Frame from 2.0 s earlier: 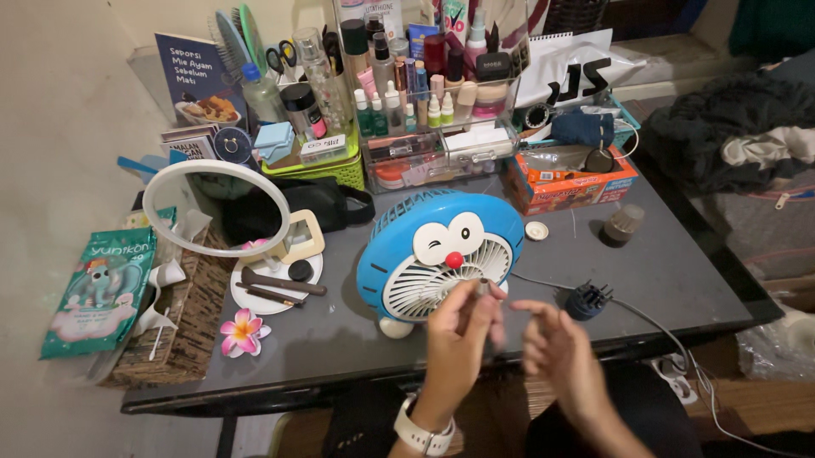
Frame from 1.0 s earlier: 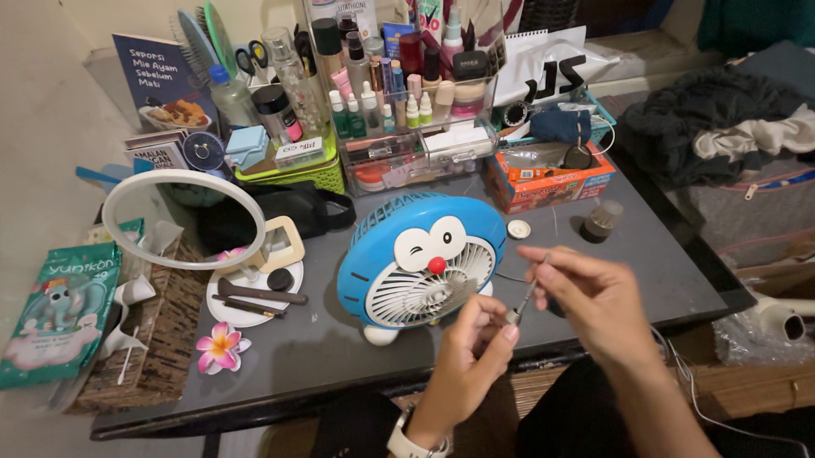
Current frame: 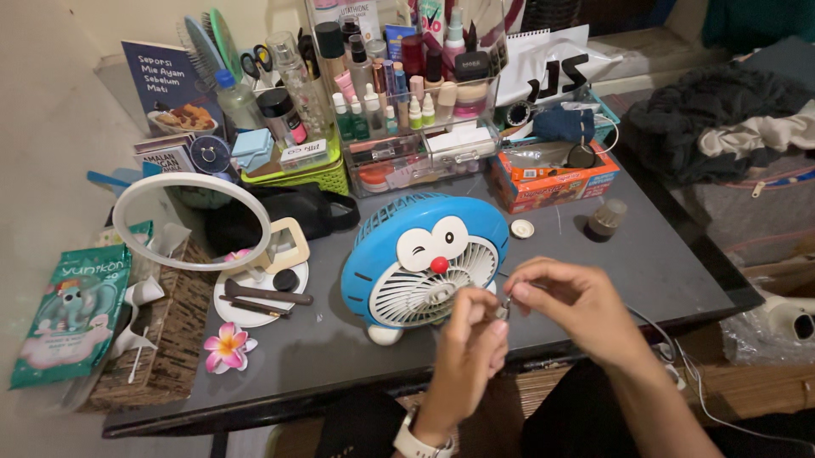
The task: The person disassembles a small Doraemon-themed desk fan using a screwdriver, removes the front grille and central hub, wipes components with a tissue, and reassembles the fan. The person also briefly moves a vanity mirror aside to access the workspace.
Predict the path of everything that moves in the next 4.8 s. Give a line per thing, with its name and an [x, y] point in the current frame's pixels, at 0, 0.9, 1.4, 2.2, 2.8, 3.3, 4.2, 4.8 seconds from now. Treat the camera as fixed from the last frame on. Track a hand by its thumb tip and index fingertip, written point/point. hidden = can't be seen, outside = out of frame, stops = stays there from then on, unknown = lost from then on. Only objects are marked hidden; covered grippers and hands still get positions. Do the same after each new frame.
blue Doraemon desk fan: [424, 263] [424, 263] [424, 263] [424, 263] [436, 257] [410, 241] [409, 232] [410, 233]
green and orange screwdriver: [500, 312] [473, 318] [464, 330] [500, 329] [537, 284] [500, 225] [468, 256] [456, 255]
left hand: [502, 319]/[497, 311] [456, 294]/[463, 279] [457, 293]/[449, 276] [491, 310]/[498, 304] [435, 229]/[394, 200] [376, 194]/[349, 197] [390, 188]/[345, 190] [392, 189]/[348, 189]
right hand: [520, 292]/[509, 288] [485, 358]/[484, 338] [486, 353]/[469, 344] [514, 326]/[503, 350] [540, 288]/[522, 300] [504, 222]/[489, 228] [477, 272]/[475, 250] [464, 273]/[458, 250]

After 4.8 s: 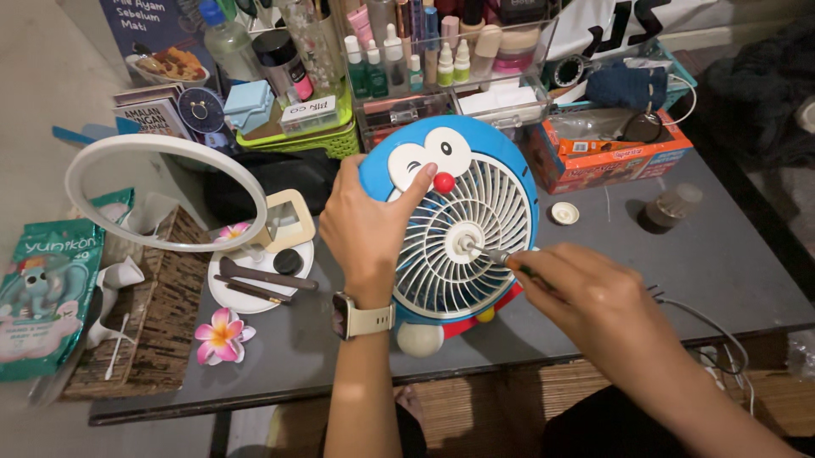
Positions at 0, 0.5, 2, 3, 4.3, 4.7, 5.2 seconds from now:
green and orange screwdriver: [514, 263] [505, 263] [518, 263] [517, 263] [529, 270] [519, 261] [519, 262]
left hand: [431, 169]/[373, 167] [437, 171]/[375, 166] [443, 173]/[373, 167] [447, 173]/[374, 175] [455, 175]/[384, 170] [455, 177]/[386, 169] [441, 174]/[371, 170]
right hand: [525, 287]/[518, 257] [524, 291]/[516, 268] [546, 294]/[526, 262] [550, 280]/[544, 258] [561, 300]/[548, 276] [572, 280]/[528, 238] [567, 305]/[526, 256]

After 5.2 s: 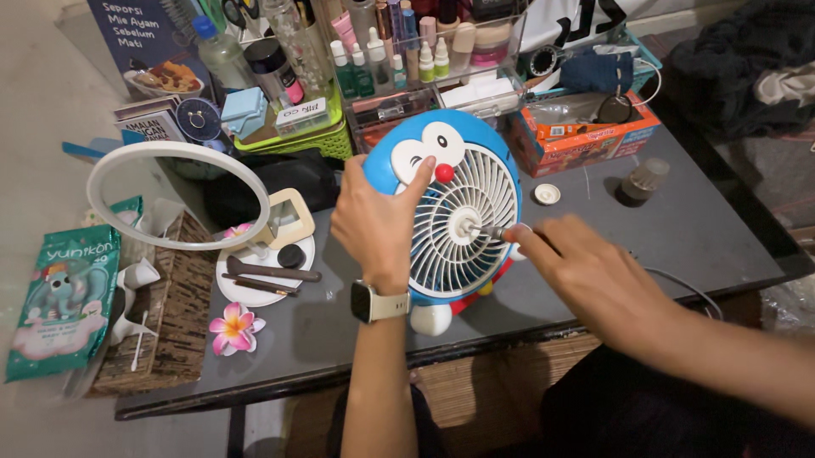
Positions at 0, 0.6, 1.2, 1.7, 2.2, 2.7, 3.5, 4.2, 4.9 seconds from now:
blue Doraemon desk fan: [444, 211] [440, 212] [442, 213] [441, 214] [442, 214] [446, 213] [439, 195] [420, 174] [413, 172]
green and orange screwdriver: [507, 235] [511, 242] [517, 241] [510, 239] [512, 241] [510, 248] [496, 246] [481, 210] [548, 193]
left hand: [430, 161]/[366, 162] [430, 161]/[364, 165] [433, 162]/[365, 166] [429, 163]/[365, 167] [432, 163]/[366, 165] [435, 161]/[369, 163] [433, 155]/[369, 148] [404, 121]/[345, 128] [393, 121]/[339, 125]
right hand: [553, 271]/[513, 230] [518, 261]/[544, 259] [521, 256]/[545, 253] [535, 260]/[520, 238] [532, 259]/[526, 244] [514, 261]/[535, 253] [490, 252]/[501, 238] [472, 219]/[476, 202] [546, 194]/[547, 186]

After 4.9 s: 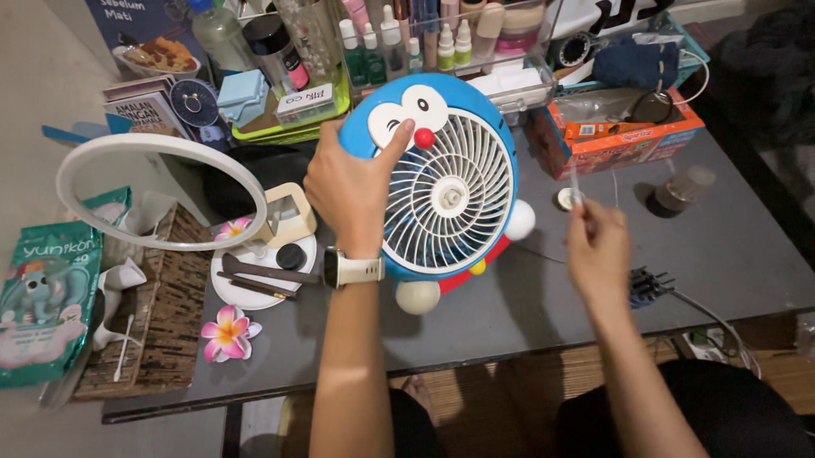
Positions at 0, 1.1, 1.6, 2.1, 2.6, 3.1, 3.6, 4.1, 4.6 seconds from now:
blue Doraemon desk fan: [429, 182] [436, 183] [435, 184] [436, 185] [438, 185] [437, 186] [437, 186] [440, 188] [481, 208]
green and orange screwdriver: [579, 210] [562, 260] stops
left hand: [410, 123]/[348, 124] [419, 126]/[353, 130] [421, 127]/[355, 128] [423, 127]/[357, 126] [425, 130]/[362, 132] [425, 129]/[362, 130] [425, 129]/[364, 132] [427, 135]/[369, 136] [479, 198]/[407, 160]
right hand: [575, 209]/[576, 200] [450, 218]/[463, 195] [456, 218]/[460, 198] [462, 226]/[452, 194] [462, 222]/[458, 203] [461, 222]/[463, 207] [452, 220]/[457, 205] [483, 221]/[496, 197] [516, 242]/[560, 197]

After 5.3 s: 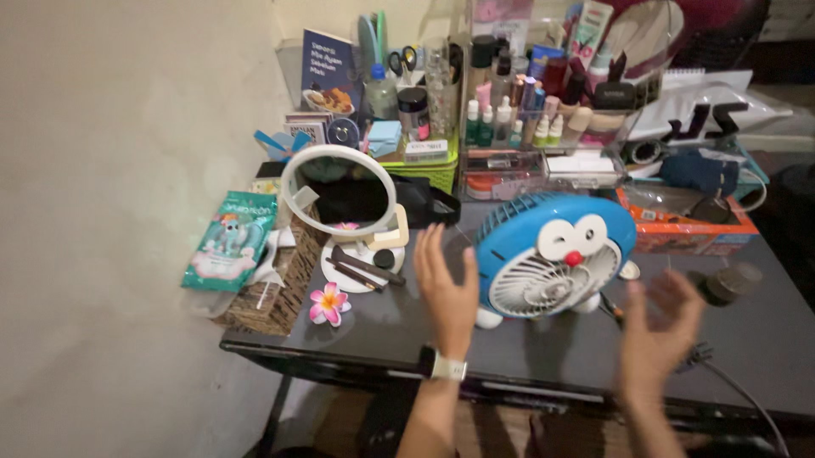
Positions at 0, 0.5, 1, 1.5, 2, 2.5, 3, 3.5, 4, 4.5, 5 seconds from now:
small cream hand mirror: [392, 228] [399, 240] [399, 136] [415, 5] [423, 42] [407, 38] stops
bunch of dark makeup brushes and pencils: [362, 268] [362, 268] [362, 268] [362, 268] [362, 268] [362, 268] [358, 261] [370, 270] [419, 156] hidden hidden
left hand: [469, 249]/[439, 226] [389, 296]/[385, 291] [391, 298]/[390, 289] [384, 293]/[385, 291] [378, 298]/[381, 298] [359, 282]/[360, 272] [340, 279]/[343, 273] [324, 266]/[324, 262] [360, 264]/[359, 265] stops
right hand: [627, 283]/[661, 267] [412, 233]/[421, 232] [421, 130]/[427, 133] [424, 2]/[425, 2] [440, 22]/[441, 9] [446, 146]/[451, 145] [379, 273]/[379, 268] [395, 288]/[385, 276] [442, 170]/[448, 169] [399, 200]/[399, 194] [381, 196]/[380, 191]

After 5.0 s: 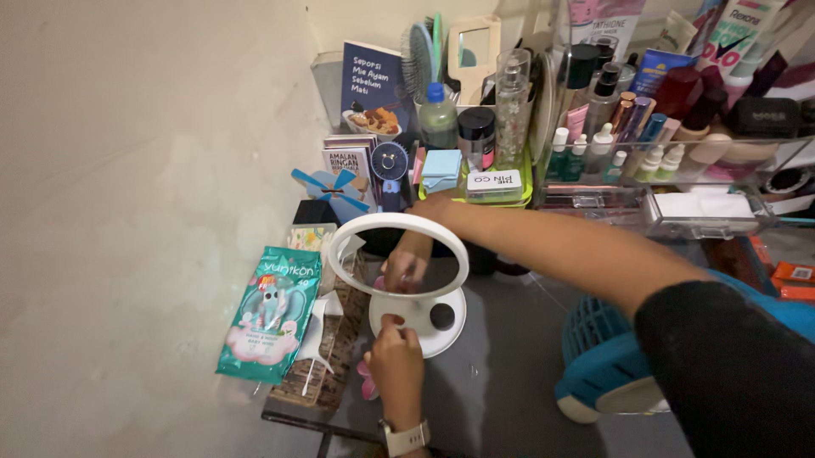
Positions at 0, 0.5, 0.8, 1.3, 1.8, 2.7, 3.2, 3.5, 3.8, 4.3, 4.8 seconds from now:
small round black-lidded jar: [442, 316] [442, 316] [442, 315] [465, 172] stops
round white vanity mirror on a stand: [399, 257] [399, 257] [399, 257] [399, 257] [396, 261] [395, 261] [423, 247] [421, 261] [422, 256] [428, 249] [428, 256]
pink flower hair clip: [368, 377] [368, 377] [368, 377] [368, 377] [368, 377] [368, 377] [368, 377] [373, 388] [374, 389] [597, 319] outside
left hand: [405, 330]/[399, 321] [424, 343]/[432, 337] [431, 352]/[439, 351] [434, 353]/[441, 350] [423, 309]/[393, 286] [423, 287]/[423, 277] [442, 282]/[443, 275] [443, 288]/[444, 277] [441, 287]/[443, 281] [446, 283]/[444, 278] [443, 265]/[438, 259]
right hand: [418, 227]/[416, 220] [462, 319]/[458, 302] [447, 334]/[438, 304] [470, 188]/[468, 167] [488, 178]/[492, 176] [433, 223]/[426, 210] [483, 325]/[475, 328] [380, 398]/[379, 391] [385, 401]/[384, 389] [597, 345]/[628, 271] outside

